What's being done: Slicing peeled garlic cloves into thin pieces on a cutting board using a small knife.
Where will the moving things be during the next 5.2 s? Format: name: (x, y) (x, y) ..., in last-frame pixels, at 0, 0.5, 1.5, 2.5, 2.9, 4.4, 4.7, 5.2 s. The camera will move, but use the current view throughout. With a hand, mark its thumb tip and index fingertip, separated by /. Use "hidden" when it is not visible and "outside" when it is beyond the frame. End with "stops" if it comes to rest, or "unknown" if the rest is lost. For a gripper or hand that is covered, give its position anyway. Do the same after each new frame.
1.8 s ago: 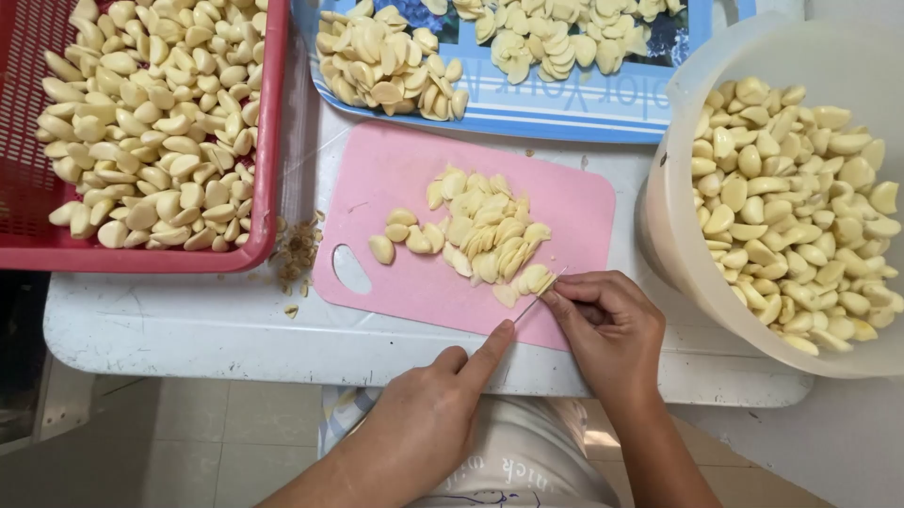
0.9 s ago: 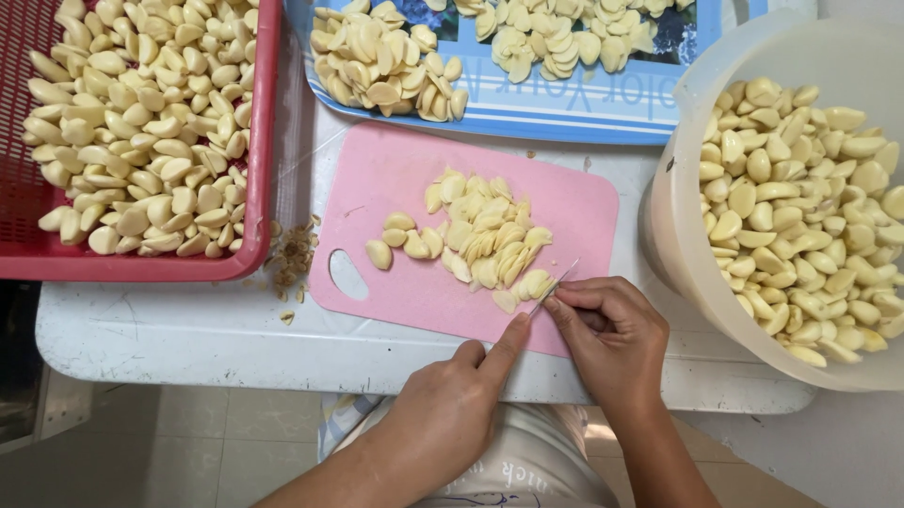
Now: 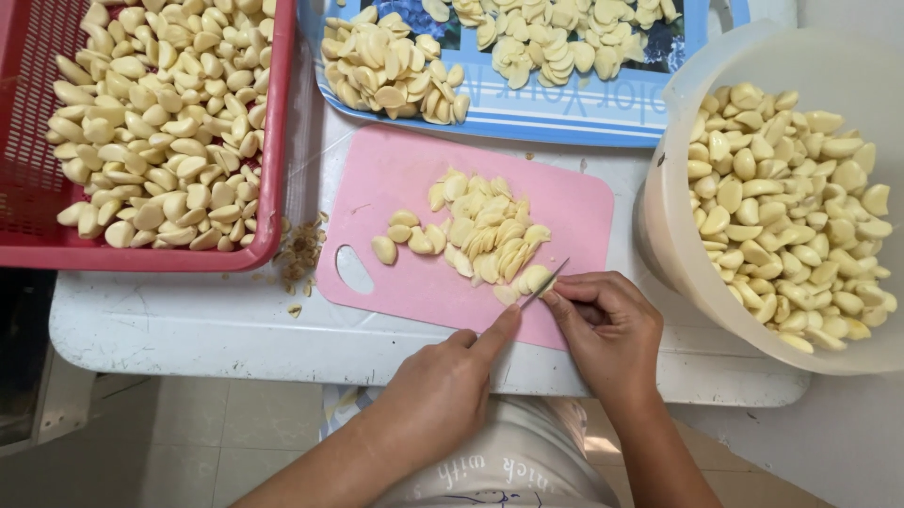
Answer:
small knife: (540, 289) (534, 303) (548, 285) (542, 293) (546, 284) (479, 326) (479, 315) (518, 284)
peeled garlic clove: (435, 238) (435, 238) (435, 238) (435, 238) (435, 238) (447, 242) (500, 254) (548, 280)
left hand: (479, 374)/(513, 307) (463, 405)/(508, 324) (488, 388)/(522, 310) (473, 394)/(513, 318) (471, 376)/(515, 302) (440, 351)/(489, 312) (442, 348)/(479, 309) (466, 361)/(490, 301)
right hand: (548, 294)/(556, 292) (548, 295)/(555, 294) (548, 295)/(556, 292) (551, 292)/(558, 292) (542, 303)/(547, 297) (453, 259)/(436, 226) (503, 276)/(501, 236) (546, 297)/(556, 268)

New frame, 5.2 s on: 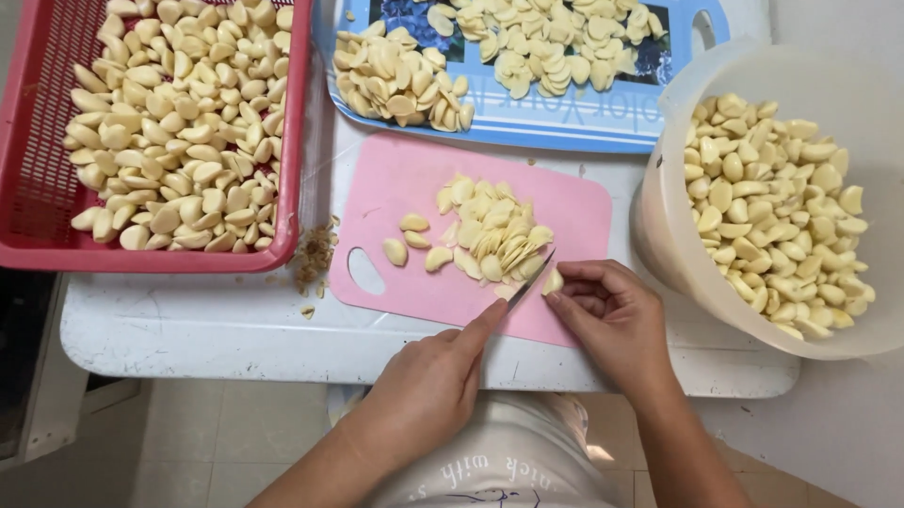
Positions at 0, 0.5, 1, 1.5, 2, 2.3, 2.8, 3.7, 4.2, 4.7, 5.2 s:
small knife: (525, 285) (535, 280) (537, 290) (541, 284) (542, 284) (547, 273) (544, 274) (540, 287) (546, 278) (552, 270) (542, 284)
left hand: (477, 361)/(498, 303) (480, 371)/(506, 306) (477, 387)/(507, 316) (478, 382)/(512, 310) (471, 385)/(512, 309) (480, 372)/(519, 298) (479, 373)/(517, 296) (472, 392)/(511, 313) (476, 378)/(518, 302) (487, 367)/(525, 294) (471, 387)/(513, 311)

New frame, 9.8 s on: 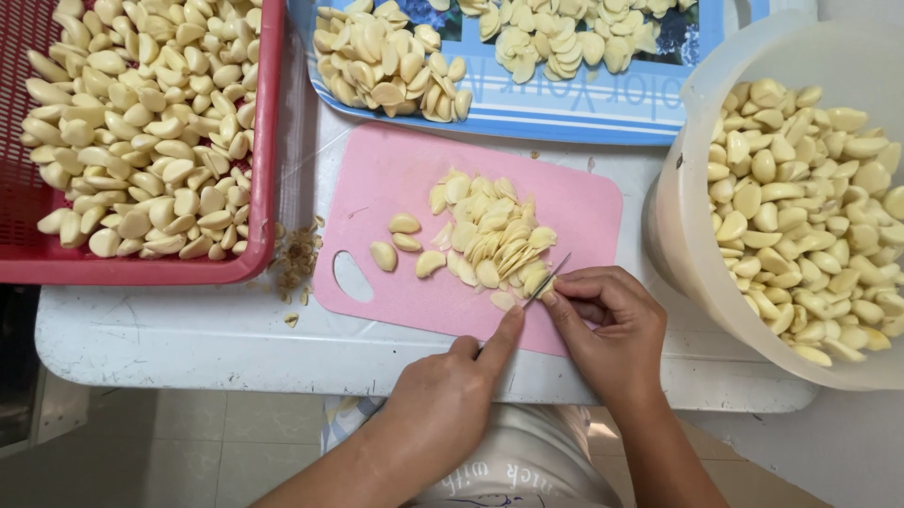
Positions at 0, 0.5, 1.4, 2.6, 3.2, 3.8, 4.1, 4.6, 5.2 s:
small knife: (541, 286) (537, 297) (541, 293) (540, 288) (538, 300) (545, 289) (548, 285) (558, 273) (534, 288)
left hand: (467, 390)/(513, 310) (457, 410)/(505, 324) (469, 401)/(511, 319) (459, 399)/(507, 315) (459, 414)/(505, 329) (468, 397)/(516, 315) (477, 393)/(520, 312) (492, 369)/(530, 295) (457, 380)/(505, 306)

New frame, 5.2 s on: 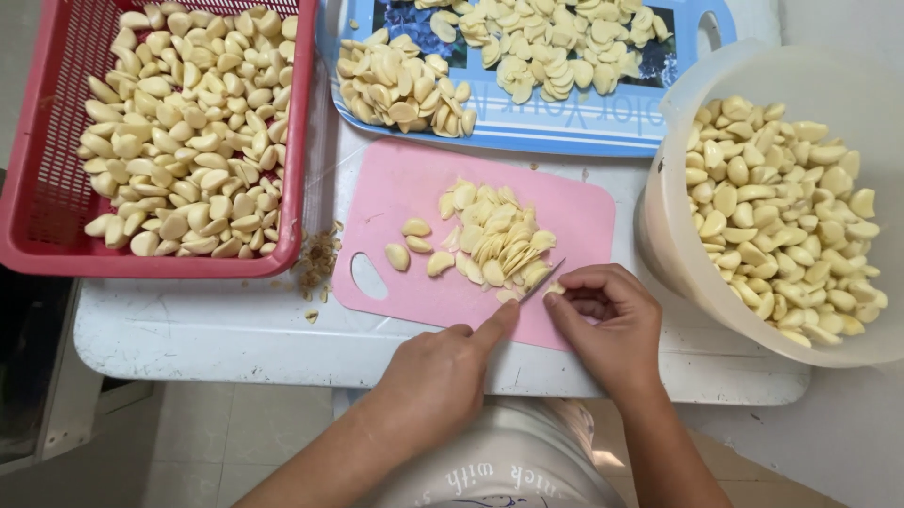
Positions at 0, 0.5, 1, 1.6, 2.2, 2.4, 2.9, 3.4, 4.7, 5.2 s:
small knife: (537, 285) (518, 327) (521, 316) (499, 330) (530, 285) (546, 284) (536, 291) (508, 288) (491, 294) (326, 250)
peeled garlic clove: (555, 289) (462, 153) hidden hidden hidden hidden hidden hidden hidden hidden
peeled garlic clove: (415, 227) (415, 227) (415, 227) (486, 254) (559, 296) (567, 316) (542, 322) (495, 324) (463, 327) (475, 307)
left hand: (466, 373)/(510, 303) (473, 362)/(507, 325) (469, 361)/(503, 320) (464, 369)/(505, 313) (476, 377)/(499, 313) (486, 382)/(508, 317) (471, 357)/(489, 336) (489, 340)/(453, 339) (463, 337)/(435, 342) (299, 293)/(273, 313)
right hand: (551, 294)/(560, 285) (461, 159)/(467, 143) (397, 90)/(387, 55) (489, 271)/(479, 240) (560, 318)/(567, 284) (577, 337)/(570, 300) (551, 335)/(549, 310) (498, 334)/(494, 319) (463, 334)/(457, 318) (488, 316)/(475, 286)

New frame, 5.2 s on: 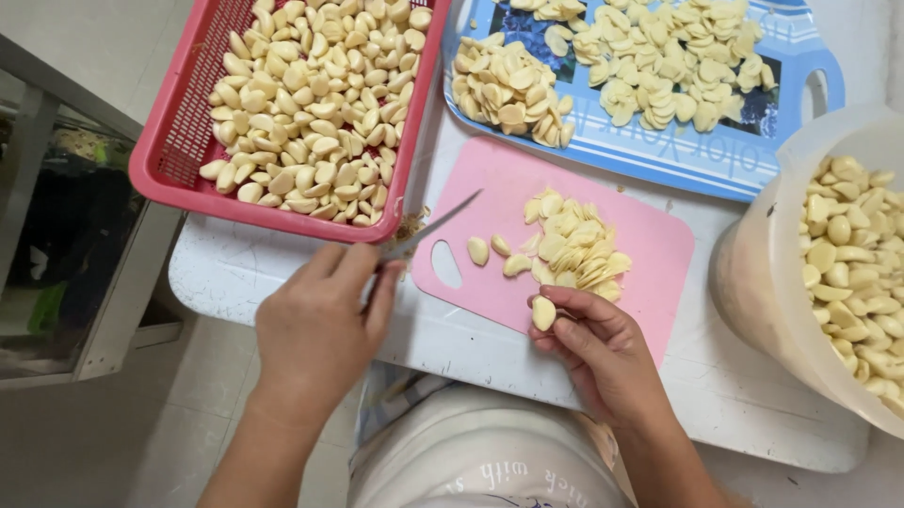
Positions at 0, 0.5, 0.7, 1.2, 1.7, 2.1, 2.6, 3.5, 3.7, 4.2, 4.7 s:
small knife: (428, 230) (464, 245) (568, 298) (611, 303) (606, 310) (613, 303) (621, 291) (607, 310) (614, 302) (623, 292) (616, 303)
peeled garlic clove: (542, 313) (627, 302) stops
left hand: (396, 266)/(369, 280) (443, 299)/(424, 260) (533, 362)/(551, 303) (524, 397)/(574, 324) (517, 402)/(572, 331) (526, 398)/(580, 324) (543, 379)/(589, 313) (527, 401)/(578, 327) (527, 397)/(580, 325) (541, 384)/(589, 316) (528, 398)/(581, 325)
right hand: (557, 324)/(546, 292) (628, 316)/(636, 293) (625, 307)/(635, 285) (625, 305)/(640, 292) stops

